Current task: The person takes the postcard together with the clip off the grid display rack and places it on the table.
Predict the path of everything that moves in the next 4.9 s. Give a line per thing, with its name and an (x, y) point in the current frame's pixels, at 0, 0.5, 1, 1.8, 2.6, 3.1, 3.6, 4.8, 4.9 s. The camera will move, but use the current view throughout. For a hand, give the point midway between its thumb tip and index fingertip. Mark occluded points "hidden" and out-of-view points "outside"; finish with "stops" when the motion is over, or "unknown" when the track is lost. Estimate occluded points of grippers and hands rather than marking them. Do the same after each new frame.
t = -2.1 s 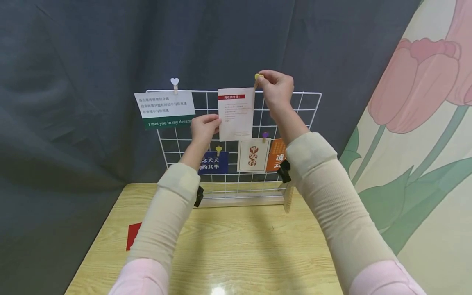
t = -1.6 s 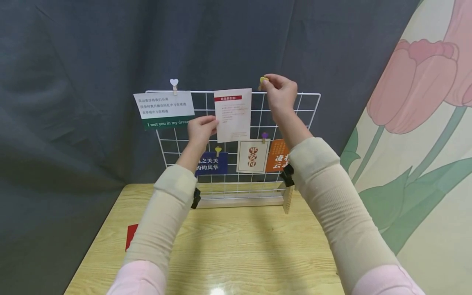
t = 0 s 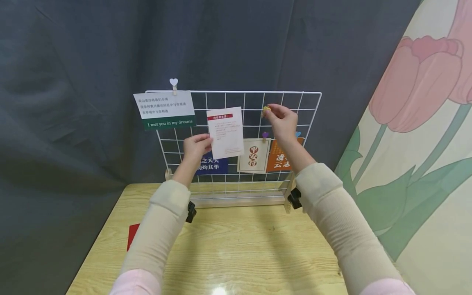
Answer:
white postcard with red header stripe: (226, 133) (222, 139) (219, 147) (218, 156) (215, 164) (214, 170) (212, 178) (210, 191) (209, 193)
yellow heart clip: (265, 111) (263, 118) (261, 125) (259, 138) (260, 150) (262, 156) (263, 163) (265, 176) (266, 177)
left hand: (217, 137) (214, 143) (211, 150) (209, 159) (208, 167) (207, 173) (205, 181) (203, 195) (203, 195)
right hand: (271, 108) (270, 116) (268, 122) (265, 135) (266, 148) (269, 154) (270, 161) (272, 175) (273, 176)

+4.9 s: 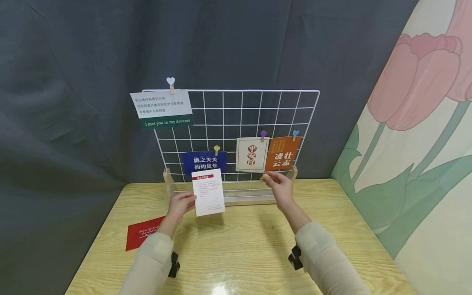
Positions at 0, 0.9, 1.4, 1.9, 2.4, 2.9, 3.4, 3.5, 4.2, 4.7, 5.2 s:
white postcard with red header stripe: (208, 193) (205, 205) (203, 209) (201, 214) (198, 218) (197, 220) (194, 223) (194, 223) (190, 226) (188, 229) (187, 231)
yellow heart clip: (264, 176) (272, 189) (280, 198) (285, 205) (293, 214) (304, 222) (317, 229) (320, 231) (331, 245) (338, 252) (343, 257)
left hand: (202, 195) (198, 206) (196, 212) (194, 216) (191, 220) (190, 222) (188, 225) (187, 225) (184, 226) (182, 228) (181, 230)
right hand: (271, 175) (279, 189) (285, 197) (293, 205) (300, 213) (310, 221) (323, 228) (326, 231) (340, 244) (345, 253) (351, 258)

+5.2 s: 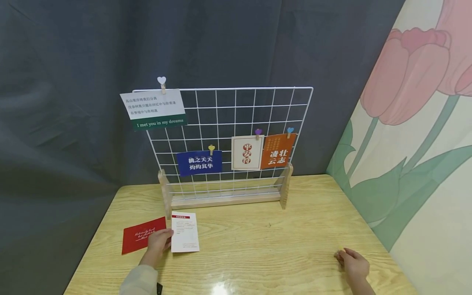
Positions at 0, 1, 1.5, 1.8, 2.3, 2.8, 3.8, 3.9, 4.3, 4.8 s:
left hand: (177, 231) (174, 231) (174, 231) (173, 231) (169, 231) (163, 225) (143, 208) (142, 206) (139, 199) (134, 195)
right hand: (348, 253) (352, 254) (357, 253) (358, 251) (358, 249) (355, 241) (360, 224) (362, 220) (363, 208) (366, 199)

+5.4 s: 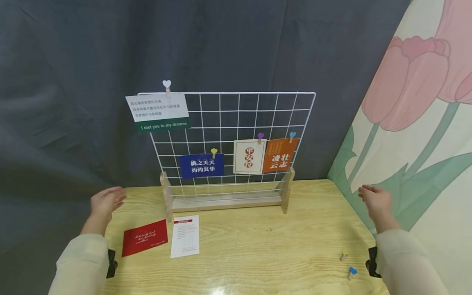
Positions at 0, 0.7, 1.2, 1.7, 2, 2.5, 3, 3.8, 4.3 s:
left hand: (127, 189) (125, 179) (119, 171) (113, 162) (113, 155) (115, 147) (122, 141) (129, 135) (130, 132)
right hand: (365, 187) (363, 169) (363, 158) (359, 145) (353, 137) (340, 125) (331, 115) (305, 101) (293, 96)

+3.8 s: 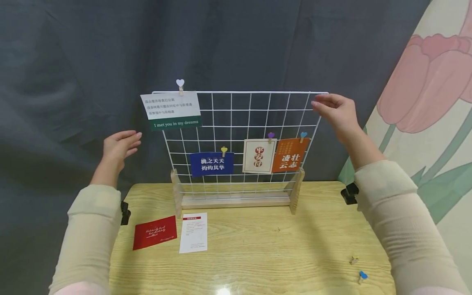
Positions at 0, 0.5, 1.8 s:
left hand: (143, 132) (144, 129) (153, 122)
right hand: (317, 101) (305, 96) (261, 80)

